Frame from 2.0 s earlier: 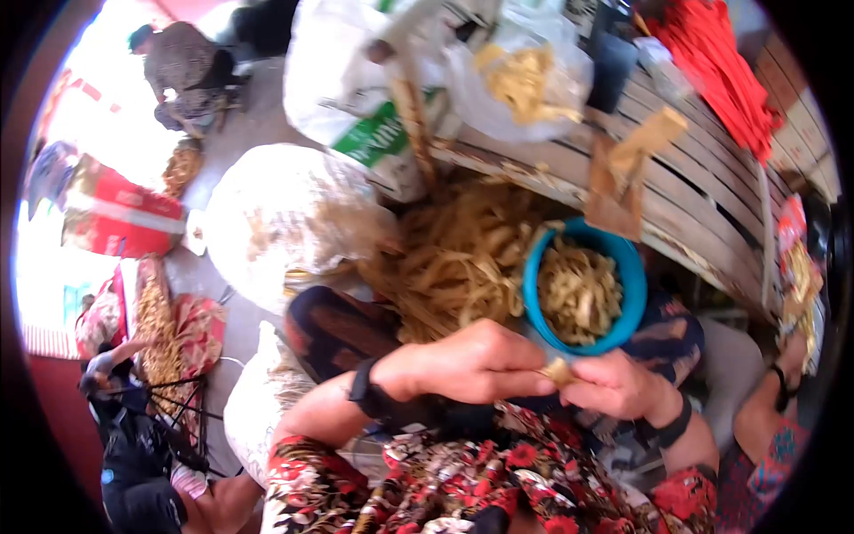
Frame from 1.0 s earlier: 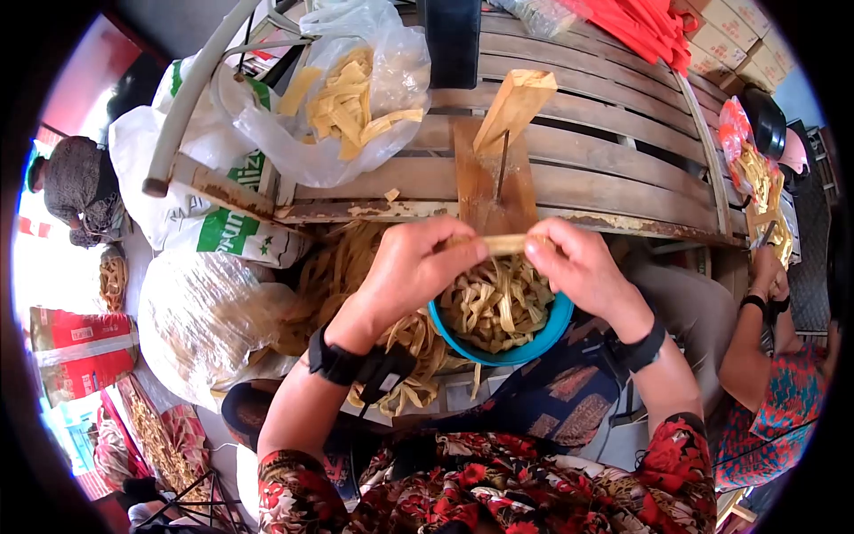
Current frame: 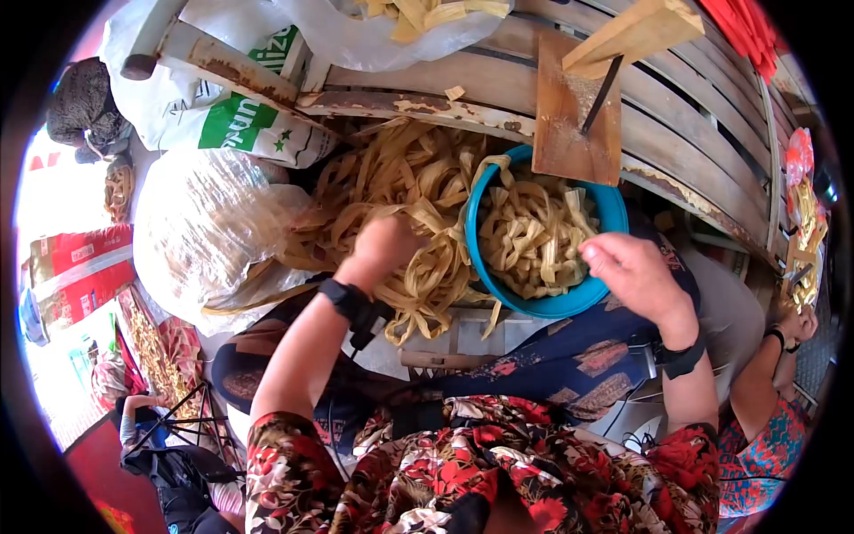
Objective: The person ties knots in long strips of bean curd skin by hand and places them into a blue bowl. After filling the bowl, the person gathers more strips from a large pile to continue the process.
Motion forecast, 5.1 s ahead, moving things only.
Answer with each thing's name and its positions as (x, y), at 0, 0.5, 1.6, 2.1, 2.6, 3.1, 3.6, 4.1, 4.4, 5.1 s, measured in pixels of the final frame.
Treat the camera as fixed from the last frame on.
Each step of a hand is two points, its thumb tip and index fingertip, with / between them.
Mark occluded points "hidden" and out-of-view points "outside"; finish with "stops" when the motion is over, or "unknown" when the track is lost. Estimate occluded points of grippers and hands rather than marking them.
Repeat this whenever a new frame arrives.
long bean curd skin strip: (422, 220) (443, 246) (546, 362) (556, 410) (560, 433) (534, 420) (533, 404) (558, 366) (570, 371) (606, 170)
left hand: (427, 242)/(407, 245) (402, 246)/(406, 259) (312, 303)/(343, 280) (564, 441)/(610, 365) (532, 396)/(514, 376) (541, 426)/(557, 388) (530, 374)/(539, 333) (561, 398)/(549, 374) (502, 374)/(505, 351) (578, 163)/(560, 153)
right hand: (590, 255)/(590, 250) (437, 283)/(422, 198) (645, 418)/(639, 395) (554, 439)/(561, 414) (598, 483)/(581, 465) (566, 396)/(567, 383) (571, 418)/(554, 342) (567, 393)/(565, 396) (643, 382)/(589, 377) (641, 189)/(622, 207)

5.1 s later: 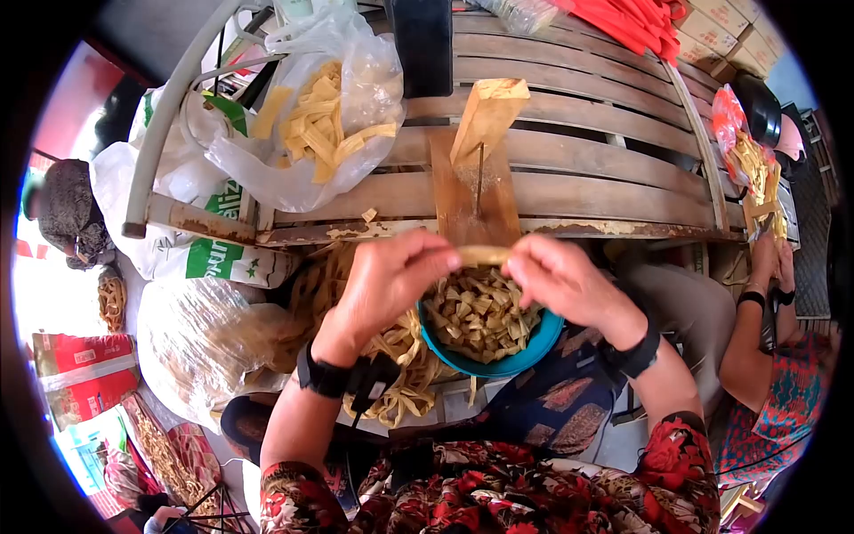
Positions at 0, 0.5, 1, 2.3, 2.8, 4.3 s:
long bean curd skin strip: (483, 255) (481, 223) (477, 410) (480, 406) (471, 388) (472, 397)
left hand: (454, 259)/(443, 253) (470, 229)/(461, 235) (456, 381)/(467, 351) (431, 412)/(438, 398) (437, 378)/(434, 370) (468, 401)/(468, 367)
right hand: (513, 262)/(511, 277) (509, 234)/(518, 221) (512, 423)/(504, 418) (544, 405)/(531, 424) (494, 395)/(509, 407) (490, 366)/(483, 364)

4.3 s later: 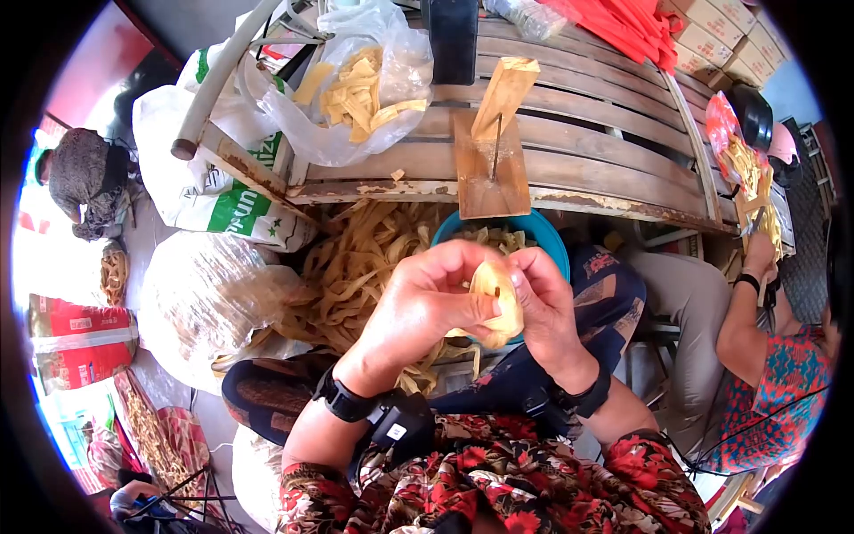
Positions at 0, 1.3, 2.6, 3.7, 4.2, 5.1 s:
long bean curd skin strip: (496, 302) (507, 285) (530, 269) (487, 330) (493, 316) (494, 164)
left hand: (495, 298)/(495, 268) (480, 295)/(476, 283) (484, 284)/(485, 288) (482, 326)/(498, 322) (452, 319)/(455, 311) (474, 163)/(458, 167)
right hand: (513, 271)/(505, 276) (536, 264)/(516, 282) (603, 243)/(571, 249) (515, 321)/(502, 265) (552, 313)/(540, 341) (513, 165)/(522, 167)

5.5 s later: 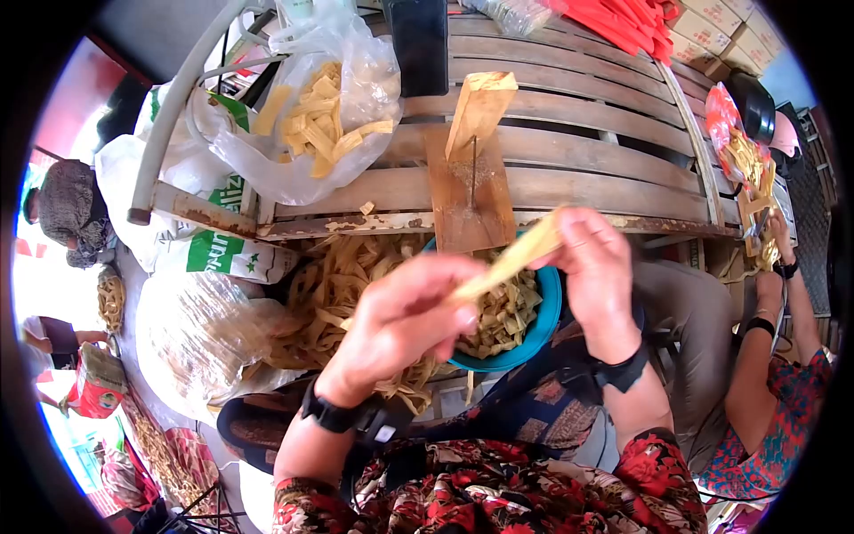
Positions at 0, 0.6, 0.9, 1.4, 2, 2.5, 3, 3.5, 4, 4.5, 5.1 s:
long bean curd skin strip: (504, 264) (459, 409) (455, 364) (454, 391) (479, 377) (508, 446) (476, 249) (484, 231) (482, 409) (455, 410) (457, 417)
left hand: (469, 312)/(479, 298) (456, 403)/(466, 368) (448, 372)/(450, 346) (457, 400)/(467, 397) (449, 397)/(447, 377) (473, 438)/(484, 433) (449, 252)/(442, 246) (477, 225)/(476, 241) (470, 376)/(465, 362) (444, 400)/(446, 387) (436, 402)/(429, 369)
right hand: (571, 212)/(547, 220) (474, 375)/(477, 373) (471, 382)/(482, 323) (476, 394)/(474, 343) (515, 360)/(484, 359) (496, 439)/(470, 468) (505, 254)/(508, 268) (500, 225)/(498, 221) (533, 400)/(507, 397) (480, 381)/(480, 377) (484, 435)/(465, 356)

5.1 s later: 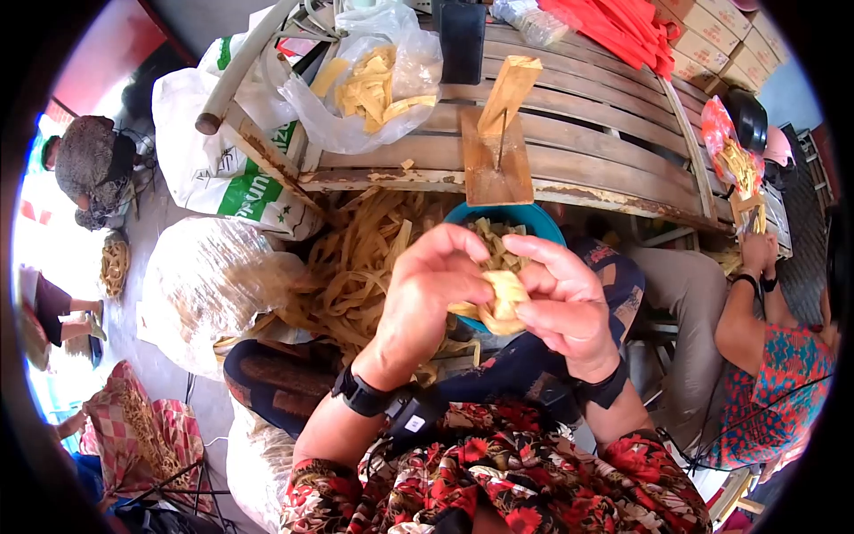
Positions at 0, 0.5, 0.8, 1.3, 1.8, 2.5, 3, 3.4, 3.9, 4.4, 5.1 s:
long bean curd skin strip: (499, 299) (499, 273) (494, 269) (492, 295) (491, 292) (503, 201) (496, 161) (536, 243) (498, 286) (508, 289) (514, 275)
left hand: (479, 287)/(476, 254) (491, 280)/(492, 263) (480, 282)/(479, 269) (493, 291)/(506, 314) (455, 289)/(457, 290) (480, 195)/(474, 197) (490, 159)/(480, 175) (506, 232)/(508, 246) (497, 278)/(499, 261) (502, 281)/(520, 302) (481, 275)/(478, 267)
right hand: (524, 312)/(507, 239) (512, 290)/(520, 230) (509, 281)/(513, 230) (518, 293)/(517, 238) (535, 297)/(526, 324) (527, 208)/(529, 225) (525, 161)/(532, 166) (588, 221)/(568, 223) (533, 263)/(533, 261) (534, 289)/(527, 235) (546, 248)/(520, 271)

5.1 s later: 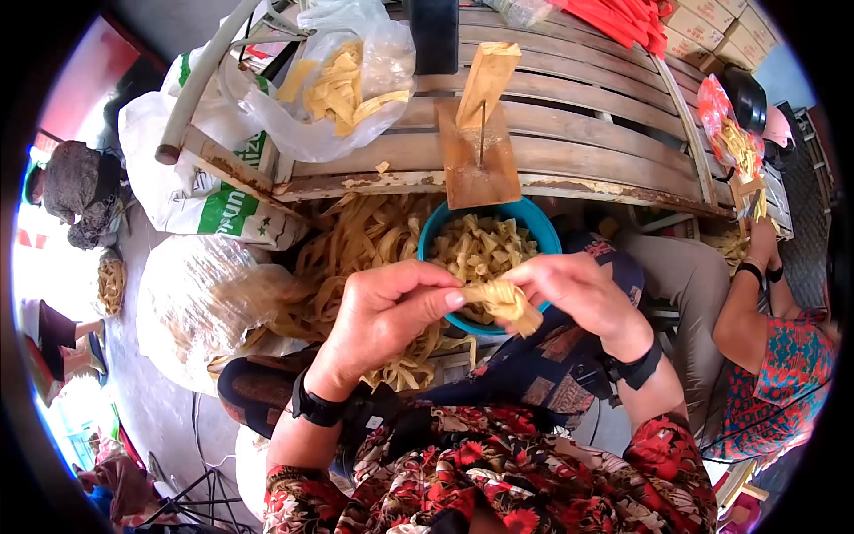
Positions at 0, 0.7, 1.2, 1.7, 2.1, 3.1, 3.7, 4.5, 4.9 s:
long bean curd skin strip: (494, 298) (485, 161) (476, 168) (493, 328) (485, 316) (504, 306) (483, 274) (502, 177) (489, 278)
left hand: (456, 300)/(454, 289) (458, 166)/(448, 163) (464, 172)/(452, 175) (484, 298)/(488, 281) (482, 302)/(482, 284) (505, 337)/(502, 310) (457, 270)/(453, 256) (483, 199)/(490, 188) (458, 282)/(472, 264)
right hand: (528, 269)/(501, 291) (509, 160)/(516, 162) (514, 180)/(523, 183) (526, 329)/(511, 323) (504, 296)/(509, 279) (529, 314)/(521, 332) (510, 285)/(518, 303) (549, 146)/(531, 156) (532, 262)/(521, 276)

